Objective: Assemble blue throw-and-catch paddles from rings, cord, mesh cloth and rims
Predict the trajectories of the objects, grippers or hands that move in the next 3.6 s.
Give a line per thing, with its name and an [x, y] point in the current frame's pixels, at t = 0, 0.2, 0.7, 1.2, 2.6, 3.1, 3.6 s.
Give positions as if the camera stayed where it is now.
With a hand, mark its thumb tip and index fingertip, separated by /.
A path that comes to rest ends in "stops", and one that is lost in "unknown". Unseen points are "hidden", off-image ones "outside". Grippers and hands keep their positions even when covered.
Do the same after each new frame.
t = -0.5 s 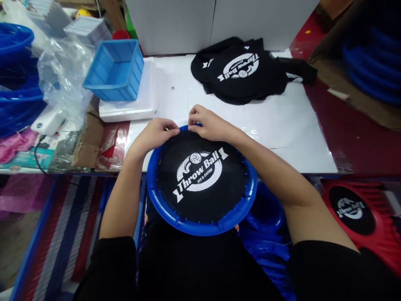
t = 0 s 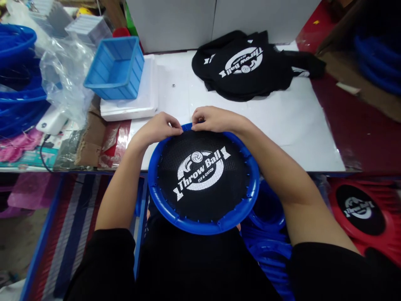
blue ring with black Throw Ball mesh: [203, 178] [203, 179] [203, 178] [205, 177] [167, 106] [176, 122] [173, 121]
left hand: [181, 133]/[181, 134] [178, 133]/[181, 135] [190, 136]/[192, 135] [206, 194]/[207, 164] [149, 146]/[116, 140] [139, 162]/[144, 143] [151, 162]/[138, 145]
right hand: [193, 129]/[195, 131] [192, 128]/[194, 129] [194, 126]/[193, 129] [192, 122]/[196, 130] [210, 102]/[228, 55] [216, 96]/[216, 65] [215, 105]/[214, 77]

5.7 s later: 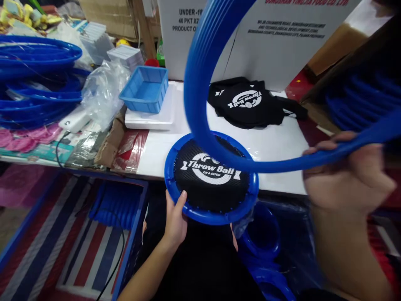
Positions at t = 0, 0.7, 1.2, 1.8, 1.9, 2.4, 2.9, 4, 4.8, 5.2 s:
blue ring with black Throw Ball mesh: [211, 177] [212, 172] [209, 165] [211, 181] [211, 185] [215, 179] [220, 180] [215, 180] [218, 170] [216, 167]
blue ribbed plastic rim: [294, 67] [218, 170] [210, 166] [211, 159] [211, 165] [218, 172] [224, 178] [216, 178] [217, 173] [216, 170]
left hand: [185, 190]/[177, 180] [186, 201]/[185, 193] [200, 210]/[198, 194] [219, 205]/[211, 171] [217, 206]/[212, 172] [254, 229]/[239, 199] [264, 230]/[246, 199] [249, 229]/[233, 182] [206, 203]/[205, 206] [203, 195]/[202, 204]
right hand: [330, 144]/[317, 136] [257, 177]/[259, 180] [241, 208]/[225, 191] [252, 191]/[230, 164] [255, 195]/[229, 169] [237, 210]/[212, 182] [255, 223]/[229, 190] [248, 230]/[220, 204] [217, 223]/[206, 210] [210, 218]/[203, 206]

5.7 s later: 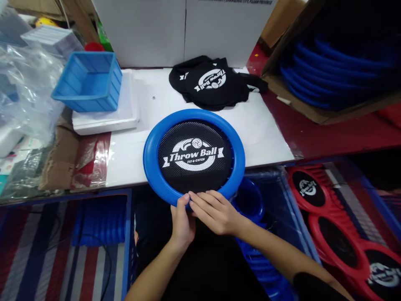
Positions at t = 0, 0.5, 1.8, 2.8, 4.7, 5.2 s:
blue ring with black Throw Ball mesh: [194, 157] [192, 154] [193, 152] [192, 153] [190, 195] [170, 188]
blue ribbed plastic rim: [194, 159] [191, 156] [193, 151] [192, 151] [187, 187] [165, 182]
right hand: [197, 213]/[190, 204] [199, 214]/[189, 205] [228, 185]/[222, 181] [224, 183]/[223, 183] unknown

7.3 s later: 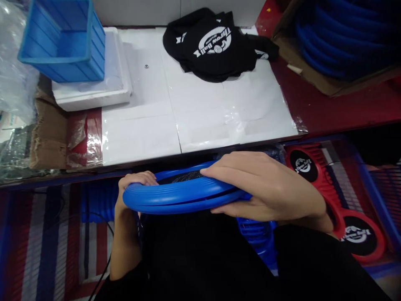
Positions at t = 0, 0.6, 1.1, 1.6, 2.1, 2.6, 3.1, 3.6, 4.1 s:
blue ring with black Throw Ball mesh: [187, 182] [190, 181] [196, 177] [197, 179] [164, 193] [192, 186] [187, 182] [184, 185] [198, 184]
blue ribbed plastic rim: [187, 189] [192, 190] [196, 185] [200, 190] [164, 189] [192, 185] [188, 189] [185, 181] [198, 190]
right hand: [213, 209]/[196, 176] [216, 212]/[200, 184] [228, 195]/[214, 176] [233, 198]/[219, 177] [220, 196]/[206, 174] [211, 202]/[198, 173] [211, 199]/[201, 182] [220, 180]/[212, 175] [220, 208]/[210, 180]

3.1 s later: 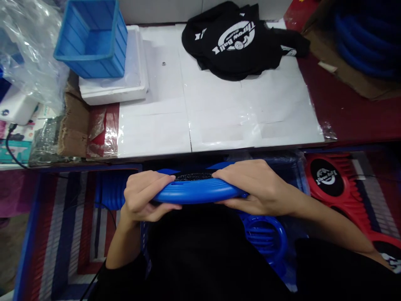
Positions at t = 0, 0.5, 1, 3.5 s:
blue ring with black Throw Ball mesh: [195, 181] [192, 184] [206, 184] [200, 145]
blue ribbed plastic rim: [195, 188] [193, 180] [206, 190] [200, 147]
left hand: [183, 206]/[179, 179] [148, 195]/[152, 163] [192, 206]/[192, 181] [191, 80]/[183, 101]
right hand: [218, 201]/[209, 183] [230, 183]/[221, 176] [227, 211]/[219, 181] [195, 73]/[201, 89]

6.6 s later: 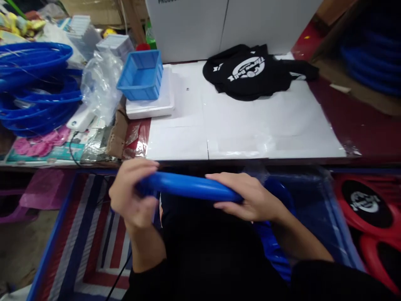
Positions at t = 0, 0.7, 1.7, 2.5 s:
blue ring with black Throw Ball mesh: [191, 188] [208, 184] [238, 144] [214, 182]
blue ribbed plastic rim: [191, 185] [208, 181] [239, 135] [214, 179]
right hand: [215, 207]/[204, 180] [231, 193]/[220, 173] [323, 157]/[288, 139] [220, 150]/[216, 150]

